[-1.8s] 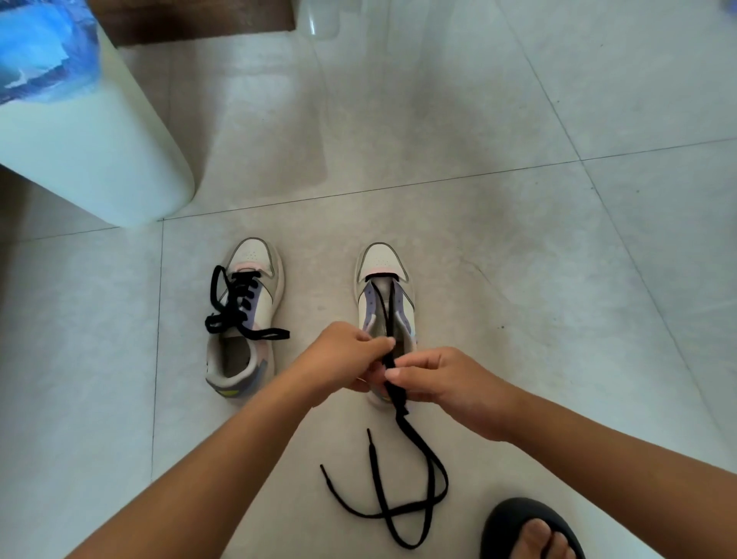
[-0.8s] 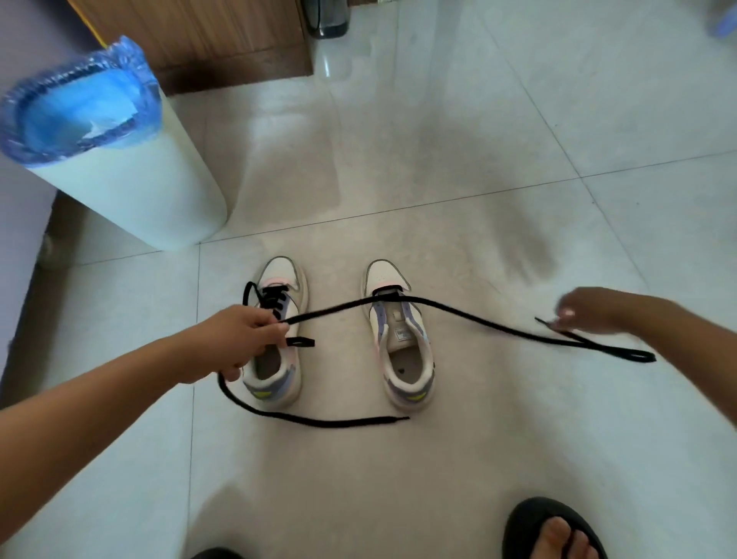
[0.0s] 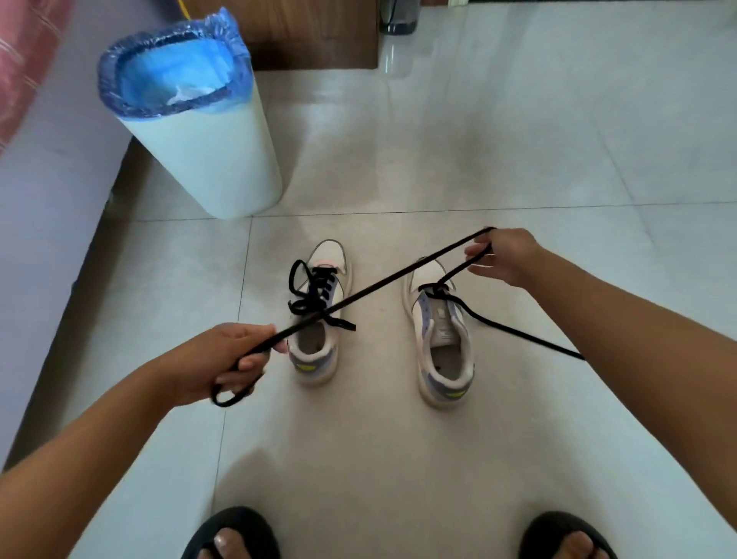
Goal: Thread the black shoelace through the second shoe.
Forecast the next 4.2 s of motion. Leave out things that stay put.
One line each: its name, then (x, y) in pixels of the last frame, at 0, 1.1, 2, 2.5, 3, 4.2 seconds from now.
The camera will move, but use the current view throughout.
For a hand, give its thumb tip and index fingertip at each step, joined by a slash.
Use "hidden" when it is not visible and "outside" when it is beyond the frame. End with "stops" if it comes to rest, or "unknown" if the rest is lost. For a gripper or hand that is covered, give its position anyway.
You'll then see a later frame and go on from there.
black shoelace: (438, 282) (413, 278) (402, 297) (416, 296) (422, 292) (443, 292)
left hand: (282, 326)/(285, 357) (386, 260)/(384, 289) (307, 227)/(300, 276) (396, 291)/(398, 292) (410, 300)/(409, 292) (426, 336)/(413, 333)
right hand: (480, 242)/(474, 244) (409, 242)/(395, 239) (449, 274)/(448, 274) (432, 302)/(428, 301) (428, 300)/(425, 299) (598, 465)/(607, 479)

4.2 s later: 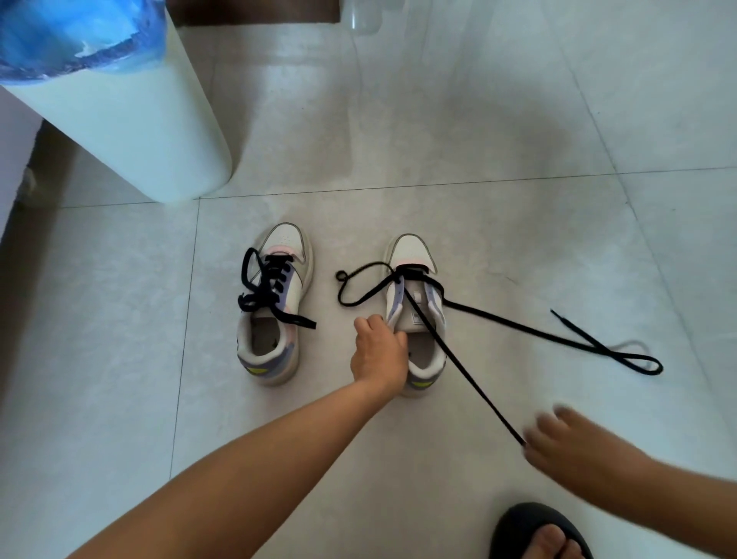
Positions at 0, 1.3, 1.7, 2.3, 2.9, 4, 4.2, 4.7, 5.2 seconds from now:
white and purple sneaker: (416, 313) (414, 322) (415, 324) (412, 324) (411, 324) (415, 328) (413, 329) (412, 326) (415, 323)
black shoelace: (412, 277) (404, 278) (405, 279) (403, 281) (404, 278) (392, 281) (394, 287) (391, 287) (391, 281)
left hand: (392, 326)/(380, 323) (372, 260)/(369, 270) (356, 254)/(367, 266) (373, 273)/(368, 291) (369, 279)/(378, 275) (377, 268)/(387, 295) (385, 286)/(388, 302) (387, 316)/(383, 296) (383, 298)/(377, 293)
right hand: (571, 457)/(579, 471) (438, 334)/(437, 314) (437, 337)/(435, 319) (434, 330)/(431, 312) (435, 331)/(431, 313) (401, 295)/(402, 293) (406, 295)/(410, 299) (412, 293)/(401, 296) (401, 294)/(395, 301)

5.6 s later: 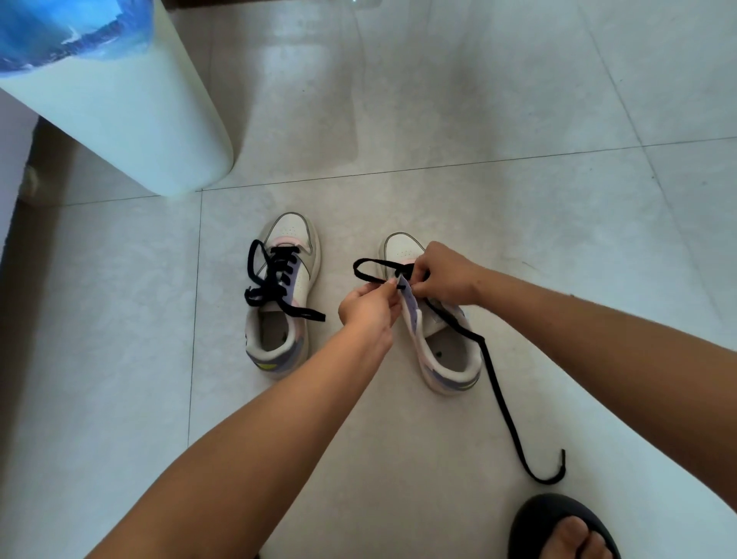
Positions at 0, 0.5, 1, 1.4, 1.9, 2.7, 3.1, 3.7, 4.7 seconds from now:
white and purple sneaker: (426, 316) (426, 318) (426, 322) (437, 329) (441, 332) (442, 339) (449, 333) (448, 248) (462, 196)
black shoelace: (401, 271) (405, 272) (409, 281) (423, 291) (429, 293) (434, 296) (453, 292) (462, 207) (475, 94)
left hand: (395, 284)/(392, 282) (391, 290)/(395, 280) (378, 287)/(375, 302) (378, 322)/(370, 324) (387, 321)/(384, 325) (394, 321)/(380, 324) (430, 349)/(422, 347) (423, 281)/(422, 241) (398, 266)/(420, 164)
right hand: (408, 290)/(416, 293) (412, 286)/(408, 287) (428, 288)/(427, 285) (443, 305)/(447, 312) (444, 313)/(448, 313) (449, 311)/(447, 313) (467, 344)/(473, 329) (509, 364)/(509, 363) (517, 138)/(523, 146)

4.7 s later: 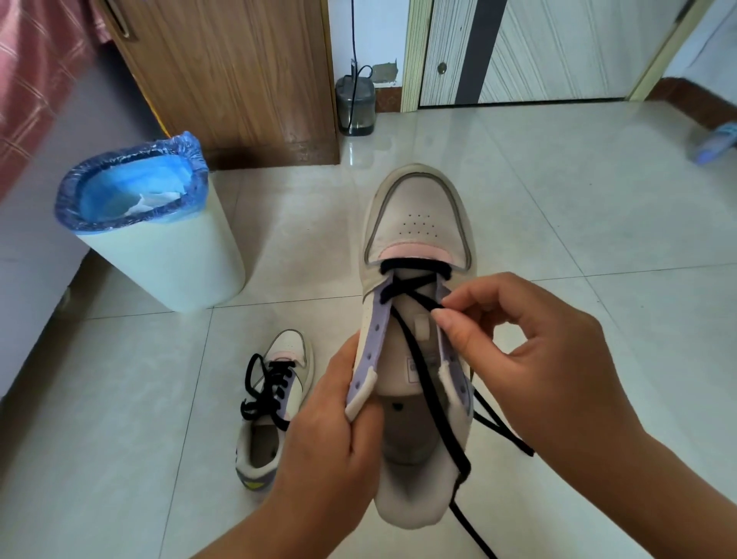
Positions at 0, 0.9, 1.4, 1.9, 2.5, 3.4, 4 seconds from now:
white and purple sneaker: (415, 343) (407, 369) (399, 377) (401, 388) (391, 449) (382, 452) (383, 455)
black shoelace: (415, 288) (411, 314) (412, 327) (409, 333) (385, 424) (377, 411) (374, 413)
left hand: (371, 394)/(387, 320) (374, 394)/(385, 335) (369, 382)/(366, 366) (378, 379)/(371, 375) (385, 461)/(371, 461) (372, 414)/(370, 412) (370, 412)/(365, 415)
right hand: (441, 315)/(446, 318) (436, 303)/(441, 308) (439, 328)/(442, 331) (420, 330)/(419, 330) (398, 412)/(383, 405) (389, 397)/(381, 403) (382, 398)/(388, 403)

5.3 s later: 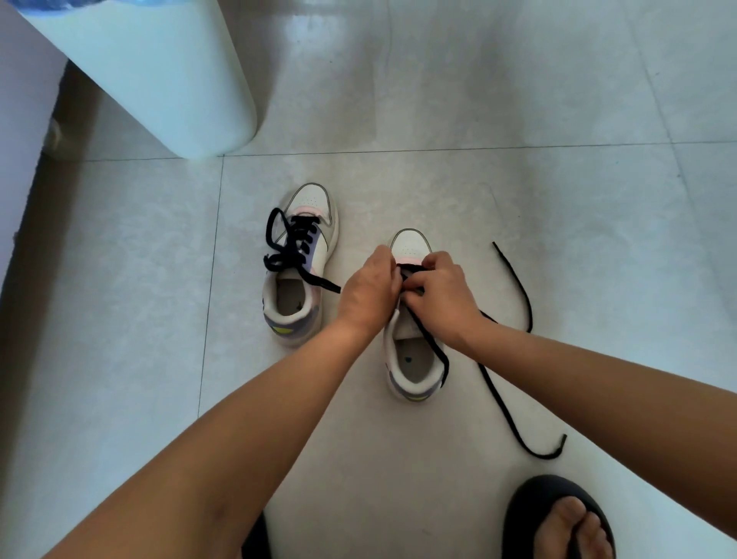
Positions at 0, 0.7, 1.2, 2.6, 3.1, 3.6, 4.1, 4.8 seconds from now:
white and purple sneaker: (411, 319) (409, 313) (406, 305) (399, 287) (415, 297) stops
black shoelace: (410, 273) (412, 273) (411, 271) (437, 244) (527, 218) (461, 175) (404, 244) (430, 259)
left hand: (396, 271)/(388, 267) (393, 272)/(383, 272) (410, 335)/(398, 303) (379, 305)/(369, 304) (542, 190)/(518, 227) (445, 153)/(450, 187) (396, 138)/(400, 161) (438, 205)/(428, 219)
right hand: (408, 283)/(404, 282) (413, 302)/(414, 290) (413, 297)/(409, 295) (530, 229)/(530, 225) (563, 218)/(545, 192) (650, 213)/(630, 208) (661, 263)/(657, 273) (459, 268)/(463, 268)

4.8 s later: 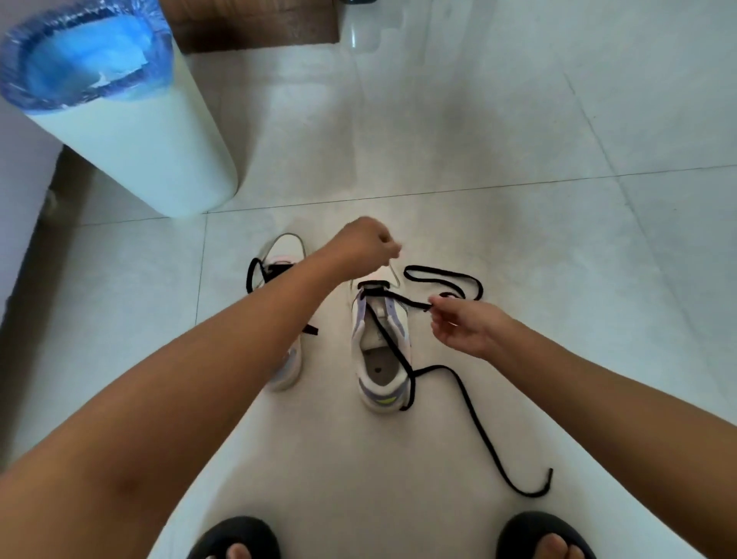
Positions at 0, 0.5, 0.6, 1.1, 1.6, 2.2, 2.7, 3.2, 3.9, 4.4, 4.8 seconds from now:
white and purple sneaker: (380, 337) (380, 331) (382, 330) (381, 332) (378, 334) (397, 341) (389, 343) (392, 343) (389, 342) (390, 344) (399, 349)
left hand: (398, 248)/(391, 261) (375, 296)/(380, 296) (377, 294)/(384, 293) (375, 293)/(377, 292) (370, 297)/(365, 294) (259, 446)/(270, 454) (387, 309)/(378, 305) (388, 316)/(377, 316) (385, 312)/(372, 309) (363, 312)/(356, 317) (391, 309)/(387, 324)
right hand: (427, 303)/(430, 303) (395, 294)/(404, 293) (393, 295)/(402, 295) (388, 306)/(386, 299) (371, 340)/(384, 305) (425, 328)/(438, 324) (421, 303)/(434, 301) (441, 297)/(443, 282) (441, 281)/(446, 293) (488, 242)/(498, 264) (435, 298)/(456, 288)

